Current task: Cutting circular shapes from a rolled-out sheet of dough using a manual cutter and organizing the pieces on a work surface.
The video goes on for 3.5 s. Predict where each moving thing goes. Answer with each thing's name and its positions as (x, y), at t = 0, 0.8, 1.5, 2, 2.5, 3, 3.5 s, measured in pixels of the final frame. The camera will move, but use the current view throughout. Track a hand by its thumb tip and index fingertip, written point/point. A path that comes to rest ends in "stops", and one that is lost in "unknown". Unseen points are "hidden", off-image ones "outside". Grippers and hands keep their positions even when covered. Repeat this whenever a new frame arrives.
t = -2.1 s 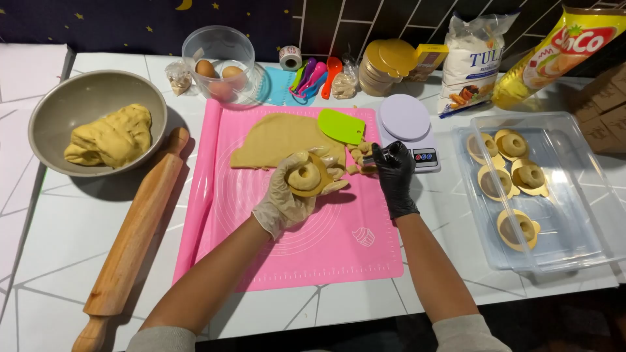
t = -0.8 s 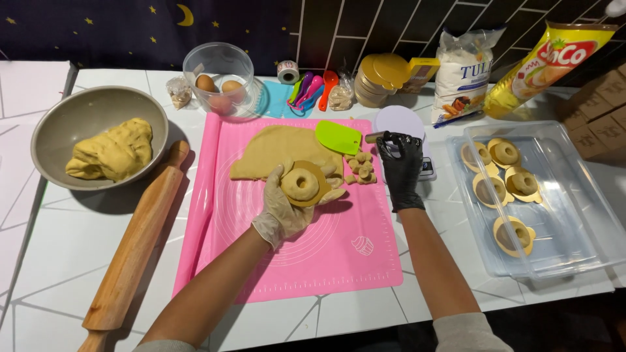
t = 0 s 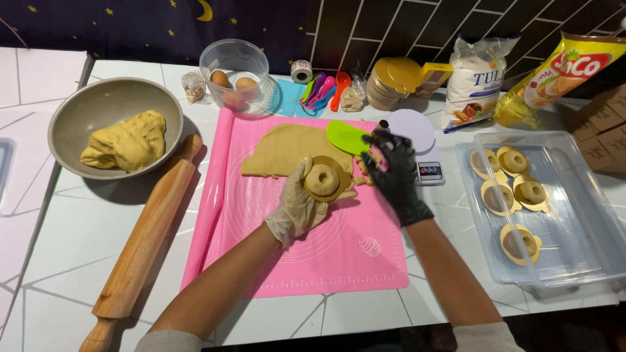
dough ring on a gold base: (324, 179) (326, 173) (318, 169) (328, 182) (336, 195) (340, 205) (342, 211)
left hand: (307, 158)/(334, 165) (311, 161)/(330, 158) (300, 155)/(312, 147) (312, 161)/(326, 164) (326, 158)/(344, 177) (326, 161)/(350, 179) (334, 159)/(357, 185)
right hand: (364, 152)/(364, 138) (319, 189)/(325, 173) (325, 192)/(334, 161) (345, 182)/(335, 168) (322, 202)/(326, 171) (335, 183)/(328, 170) (339, 185)/(327, 178)

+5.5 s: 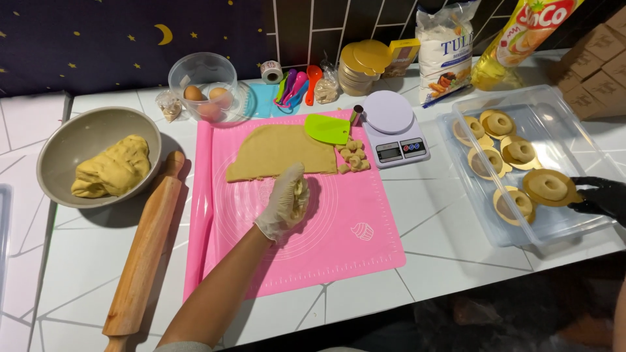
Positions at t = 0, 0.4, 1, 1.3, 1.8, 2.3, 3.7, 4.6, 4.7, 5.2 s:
green plastic dough scraper: (327, 128) (327, 128) (327, 128) (318, 125) (262, 137) (228, 148) (235, 138) (254, 134) (266, 141) (263, 151)
left hand: (304, 164)/(293, 180) (302, 160)/(313, 181) (258, 155)/(256, 163) (228, 157)/(232, 160) (218, 156)/(213, 150) (220, 163)/(208, 147) (220, 163)/(192, 147) stops

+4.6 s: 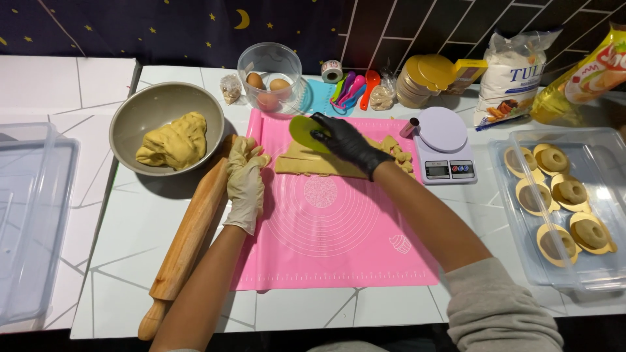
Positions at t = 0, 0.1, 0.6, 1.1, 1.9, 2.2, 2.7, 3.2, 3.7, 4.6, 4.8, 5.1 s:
green plastic dough scraper: (309, 133) (319, 142) (315, 152) (328, 144) (280, 143) (332, 146) (322, 152) (340, 153) (298, 145) (356, 159) (355, 159) (352, 167)
right hand: (308, 140)/(307, 119) (323, 145)/(319, 125) (321, 155)/(313, 141) (333, 147)/(329, 129) (286, 147)/(282, 128) (337, 148)/(333, 130) (325, 155)/(320, 140) (347, 153)/(340, 138) (305, 148)/(301, 130) (358, 157)/(363, 132) (358, 158)/(360, 130) (357, 171)/(355, 143)

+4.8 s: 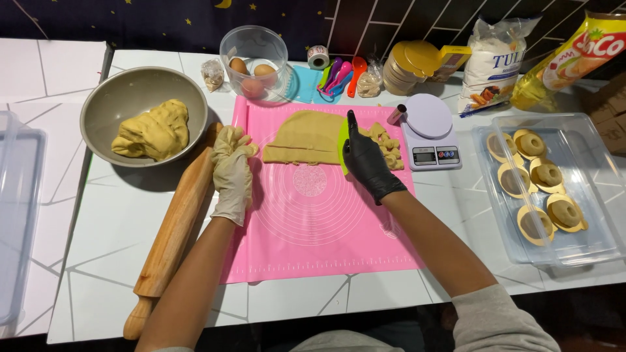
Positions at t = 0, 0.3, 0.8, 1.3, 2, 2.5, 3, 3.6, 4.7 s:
green plastic dough scraper: (344, 145) (341, 153) (324, 133) (317, 142) (310, 141) (302, 139) (315, 136) (304, 143) (261, 146)
long strip of dough: (301, 155) (301, 155) (301, 155) (301, 155) (305, 163) (300, 161) (305, 162) (303, 161) (287, 165)
left hand: (251, 148)/(226, 127) (252, 147)/(226, 126) (252, 148)/(226, 126) (253, 149)/(228, 127) (276, 155)/(265, 150) (271, 158)/(258, 155) (275, 157)/(267, 159) (272, 157)/(261, 160) (248, 150)/(235, 140)
right hand: (346, 145)/(349, 116) (346, 158)/(343, 129) (334, 136)/(329, 121) (328, 147)/(319, 130) (318, 140)/(310, 126) (316, 138)/(306, 129) (327, 135)/(315, 122) (314, 146)/(305, 132) (270, 149)/(257, 129)

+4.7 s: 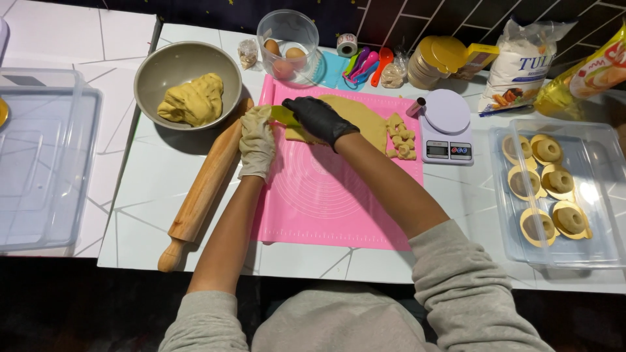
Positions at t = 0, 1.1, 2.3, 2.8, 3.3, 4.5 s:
green plastic dough scraper: (285, 115) (385, 90) (385, 90) (385, 90) (377, 91) (347, 122)
long strip of dough: (306, 136) (329, 130) (370, 108) (335, 129) (325, 135) (328, 139)
left hand: (272, 121)/(262, 111) (299, 122)/(295, 121) (377, 83)/(373, 77) (318, 111)/(312, 111) (298, 125)/(298, 121) (298, 127)/(298, 129)
right hand: (293, 120)/(283, 100) (363, 131)/(363, 123) (357, 136)/(360, 124) (353, 141)/(352, 122) (376, 106)/(379, 77) (352, 118)/(349, 108)

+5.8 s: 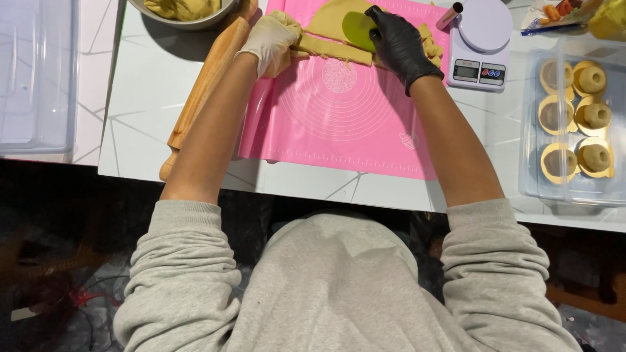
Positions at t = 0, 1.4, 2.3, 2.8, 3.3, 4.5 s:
green plastic dough scraper: (360, 31) outside outside stops
long strip of dough: (334, 49) (340, 54) (362, 41) (354, 63) (356, 71) (380, 76)
left hand: (300, 41)/(296, 36) (310, 44)/(307, 44) (336, 3)/outside (353, 74)/(349, 63) (350, 58)/(344, 58) (365, 68)/(361, 64)
right hand: (373, 31)/(367, 14) outside (383, 64)/(382, 53) (368, 45)/(368, 35) (469, 76)/(470, 64) (389, 75)/(399, 63)

